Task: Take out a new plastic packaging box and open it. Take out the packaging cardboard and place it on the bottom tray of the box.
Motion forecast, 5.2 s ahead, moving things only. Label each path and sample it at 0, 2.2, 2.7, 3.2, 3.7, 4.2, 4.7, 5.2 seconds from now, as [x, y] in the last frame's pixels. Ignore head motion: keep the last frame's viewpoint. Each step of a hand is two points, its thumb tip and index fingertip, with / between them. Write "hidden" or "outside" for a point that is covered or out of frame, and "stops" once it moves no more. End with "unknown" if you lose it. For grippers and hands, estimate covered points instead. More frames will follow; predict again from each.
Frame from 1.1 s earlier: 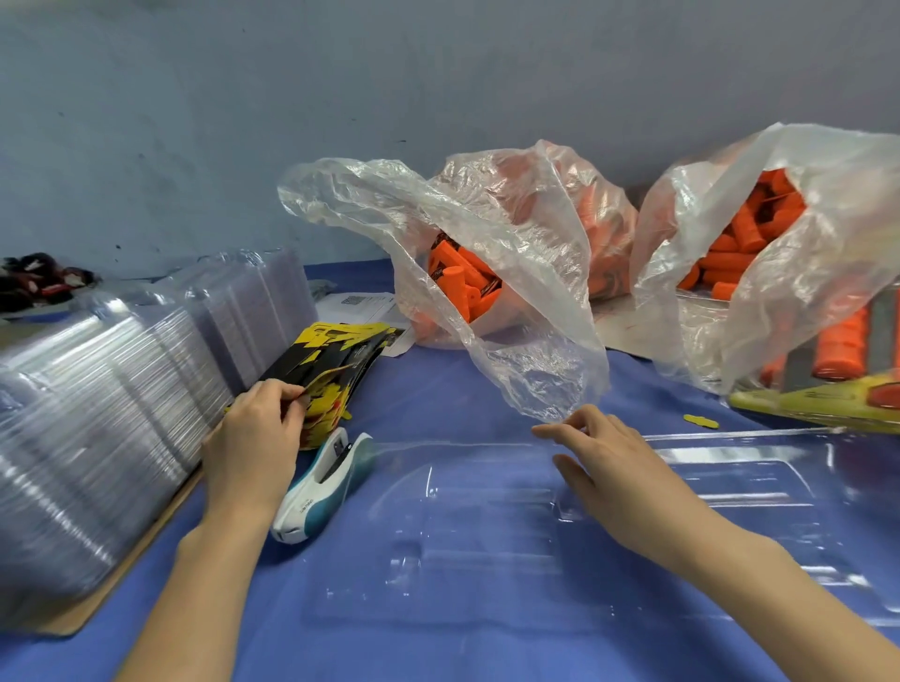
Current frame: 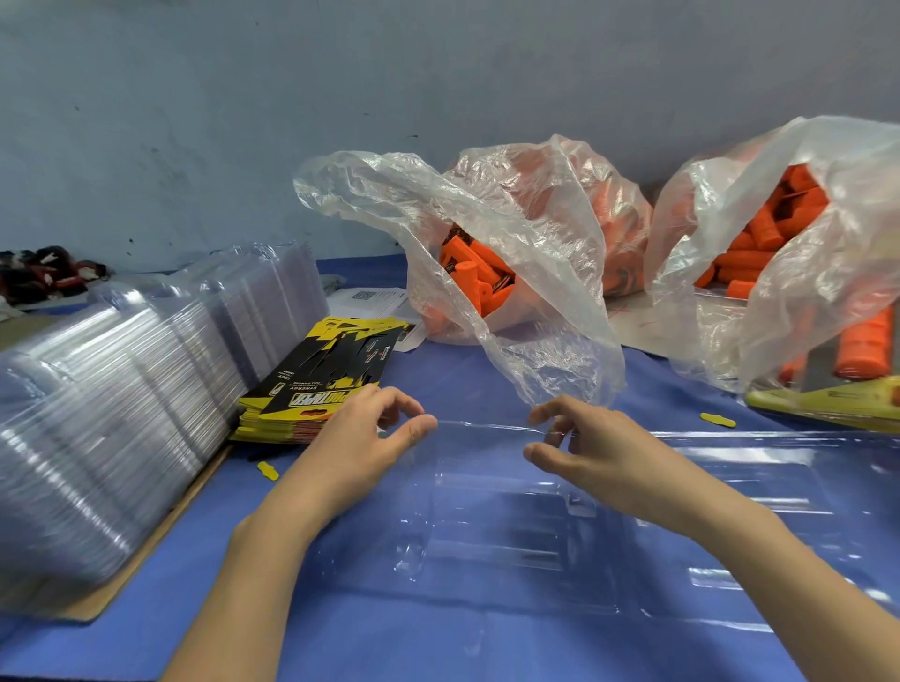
clear plastic clamshell box: [619, 523] [659, 507] [656, 526] [644, 520] stops
black and yellow cardboard insert: [326, 366] [326, 366] [326, 366] [332, 353] [317, 349] [91, 222] [325, 303] [500, 483]
left hand: [433, 420]/[426, 419] [348, 399]/[341, 380] [362, 403]/[358, 395] [334, 394]/[333, 400] [291, 365]/[300, 381] outside [123, 232]/[144, 259] [433, 380]/[422, 393]
right hand: [523, 443]/[524, 423] [542, 428]/[544, 346] [529, 475]/[508, 454] [481, 426]/[455, 404] [316, 428]/[311, 385] [329, 391]/[330, 391] [435, 252]/[410, 251] [684, 360]/[653, 352]

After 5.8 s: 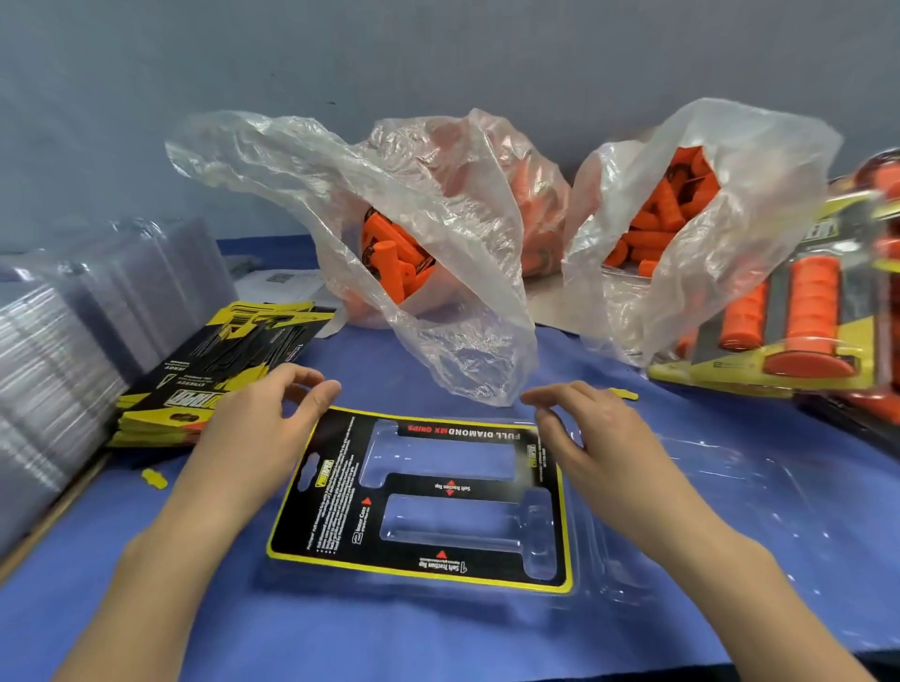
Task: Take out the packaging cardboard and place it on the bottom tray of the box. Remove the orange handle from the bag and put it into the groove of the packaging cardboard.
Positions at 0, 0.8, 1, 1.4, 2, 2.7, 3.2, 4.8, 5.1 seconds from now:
black and yellow cardboard insert: [426, 495] [439, 496] [442, 495] [444, 493] [450, 491] [437, 488] [433, 494] stops
orange handlebar grip: hidden hidden hidden hidden hidden hidden hidden [649, 215] [691, 250]
left hand: [333, 384]/[324, 390] [331, 466]/[339, 462] [337, 464]/[347, 457] [340, 467]/[349, 454] [313, 513]/[309, 463] [556, 610]/[543, 575] [496, 374]/[499, 364] [647, 210]/[650, 196] [644, 243]/[677, 236]
right hand: [540, 412]/[518, 403] [517, 435]/[498, 420] [511, 441]/[493, 428] [508, 438]/[489, 427] [524, 439]/[504, 429] [557, 424]/[539, 427] [575, 356]/[553, 355] [696, 282]/[677, 268] [702, 268]/[686, 272]

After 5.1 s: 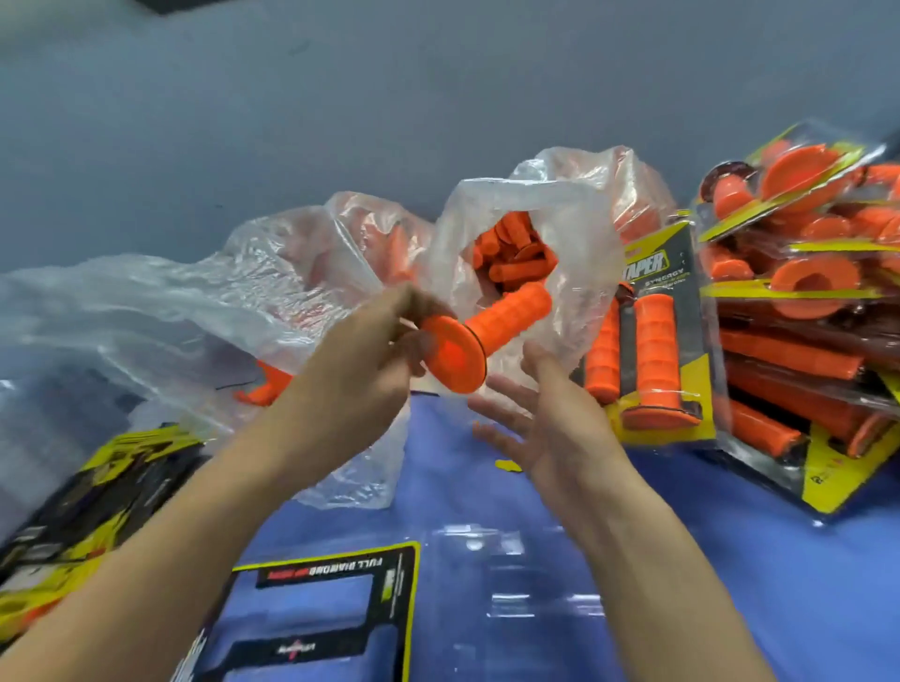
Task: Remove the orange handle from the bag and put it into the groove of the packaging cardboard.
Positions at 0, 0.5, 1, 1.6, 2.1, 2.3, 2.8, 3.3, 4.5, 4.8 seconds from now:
orange handlebar grip: [488, 330] [268, 500] [250, 491] [178, 591] outside outside outside stops
left hand: [424, 340]/[453, 327] [124, 572]/[181, 498] [93, 555]/[136, 484] [184, 666]/[147, 583] outside/[333, 658] outside/[349, 660] [226, 587]/[253, 538] [272, 370]/[272, 367] [281, 553]/[286, 519] [279, 544]/[264, 545]
right hand: [518, 339]/[502, 346] [335, 448]/[312, 457] [322, 449]/[295, 456] [313, 454]/[291, 435] [361, 540]/[364, 512] [360, 536]/[355, 515] [344, 494]/[348, 474] [365, 432]/[357, 421] [312, 440]/[296, 487] [300, 443]/[319, 451]

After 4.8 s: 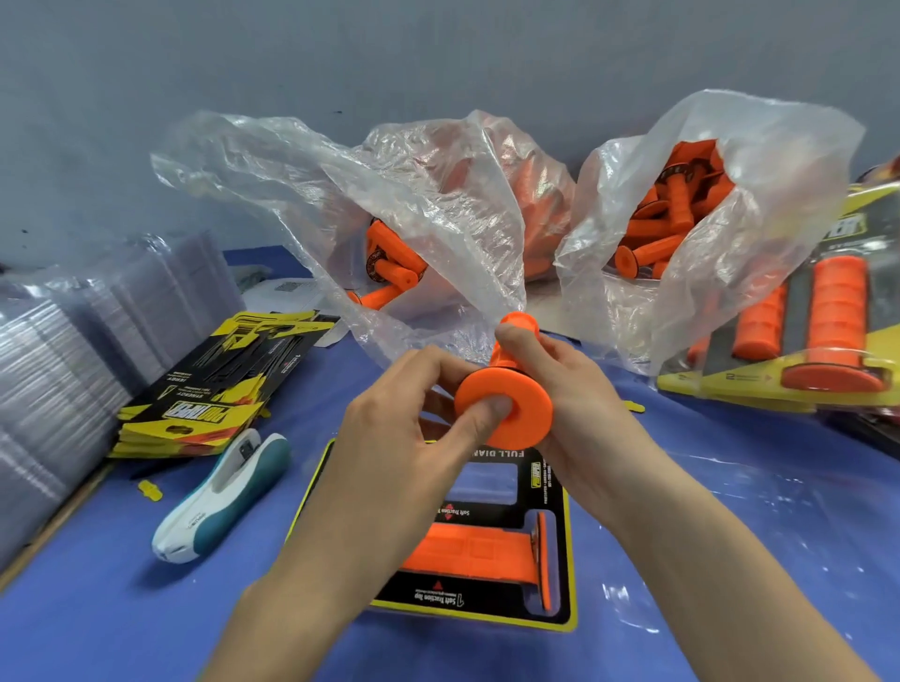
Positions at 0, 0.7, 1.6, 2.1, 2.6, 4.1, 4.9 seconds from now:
clear plastic clamshell box: [582, 537] [582, 537] [582, 537] [582, 537] [582, 537] [582, 521] [566, 513]
black and yellow cardboard insert: [443, 515] [443, 515] [443, 515] [443, 515] [443, 515] [425, 495] [405, 509]
orange handlebar grip: [471, 554] [471, 554] [471, 554] [471, 554] [471, 554] [471, 516] [451, 537]
orange handlebar grip: [509, 382] [453, 359] [439, 442] [437, 469] [440, 476] [450, 469] [429, 478]
left hand: [510, 398]/[495, 396] [392, 367]/[404, 336] [391, 473]/[397, 432] [388, 492]/[393, 450] [394, 491]/[406, 446] [278, 475]/[282, 475] [273, 511]/[286, 525]
right hand: [496, 325]/[492, 342] [493, 314]/[487, 335] [475, 429]/[476, 413] [517, 417]/[505, 413] [507, 434]/[497, 419] [641, 621]/[613, 647] [617, 583]/[629, 585]

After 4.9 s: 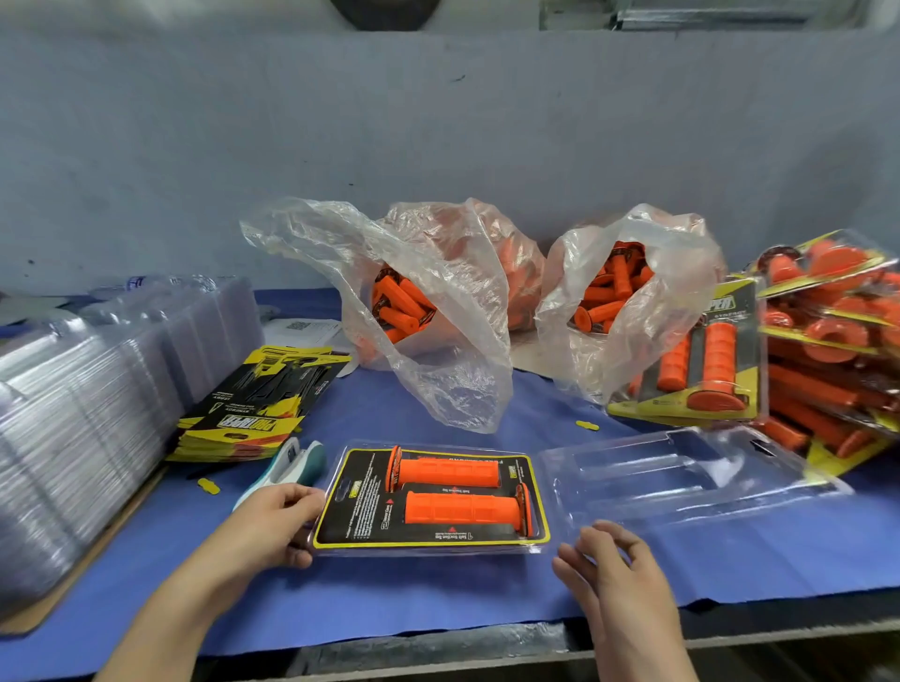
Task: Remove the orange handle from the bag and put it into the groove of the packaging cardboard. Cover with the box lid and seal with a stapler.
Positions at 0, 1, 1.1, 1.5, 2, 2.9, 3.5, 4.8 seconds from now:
clear plastic clamshell box: [546, 492] [461, 497] [461, 492] [457, 473] [481, 472] [514, 478] [488, 476] [481, 494]
black and yellow cardboard insert: [429, 492] [458, 494] [458, 490] [456, 470] [483, 470] [510, 473] [490, 474] [486, 488]
orange handlebar grip: [465, 509] [500, 505] [500, 503] [501, 477] [519, 481] [551, 466] [513, 441] [467, 453]
orange handlebar grip: [444, 471] [471, 466] [471, 465] [472, 452] [492, 450] [507, 445] [471, 452] [469, 489]
left hand: [326, 494]/[334, 506] [333, 461]/[343, 475] [375, 453]/[374, 461] [518, 504]/[519, 500] [465, 500]/[454, 509] [437, 513]/[433, 520] [459, 521]/[439, 539] [520, 527]/[494, 546]
right hand: [582, 530]/[589, 528] [563, 537]/[551, 533] [568, 537]/[549, 524] [566, 511]/[542, 495] [583, 504]/[571, 496] [510, 509]/[504, 518] [526, 526]/[531, 533] [552, 540]/[560, 548]

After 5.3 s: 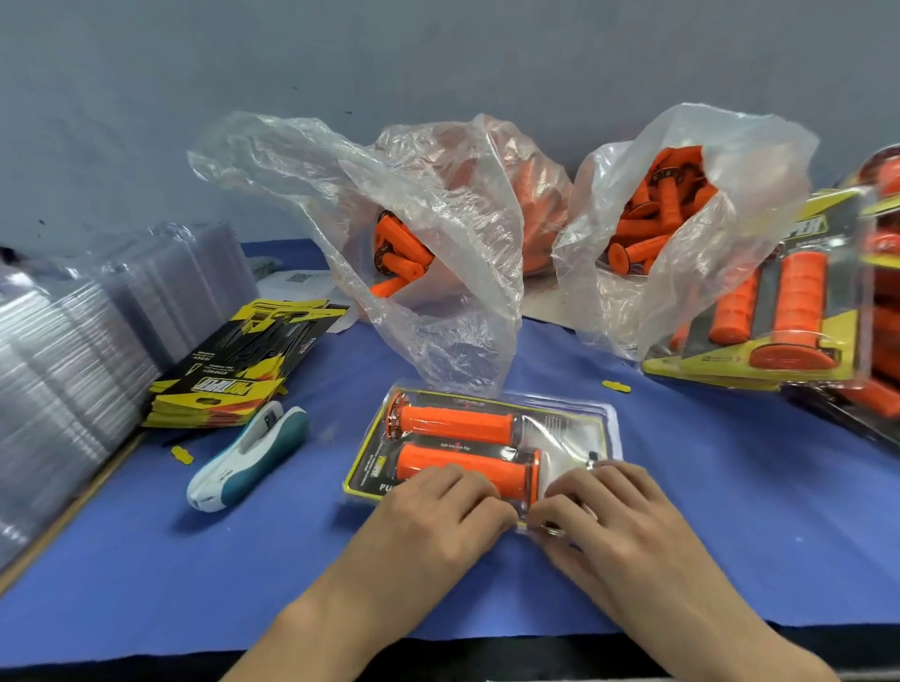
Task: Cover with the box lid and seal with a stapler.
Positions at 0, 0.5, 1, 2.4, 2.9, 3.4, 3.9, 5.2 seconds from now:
clear plastic clamshell box: [485, 457] [532, 451] [522, 454] [502, 461] [495, 465] [491, 463] [492, 458] [498, 459]
black and yellow cardboard insert: [481, 453] [529, 447] [519, 449] [498, 459] [492, 461] [487, 458] stops
orange handlebar grip: [453, 423] [496, 417] [490, 421] [466, 430] [455, 436] [447, 434] [448, 429] [456, 429]
orange handlebar grip: [467, 470] [520, 461] [515, 468] [496, 477] [493, 478] [489, 473] stops
left hand: [496, 512]/[498, 519] [418, 476]/[413, 483] [397, 424]/[409, 428] [396, 405]/[386, 451] [400, 427]/[386, 448] [385, 432]/[378, 450] [375, 420]/[376, 451] [391, 409]/[382, 434]
right hand: [539, 521]/[543, 526] [600, 507]/[614, 518] [601, 514]/[609, 521] [574, 513]/[570, 511] [579, 502]/[571, 504] [576, 492]/[566, 494] [579, 491]/[566, 493] [564, 500]/[562, 508]

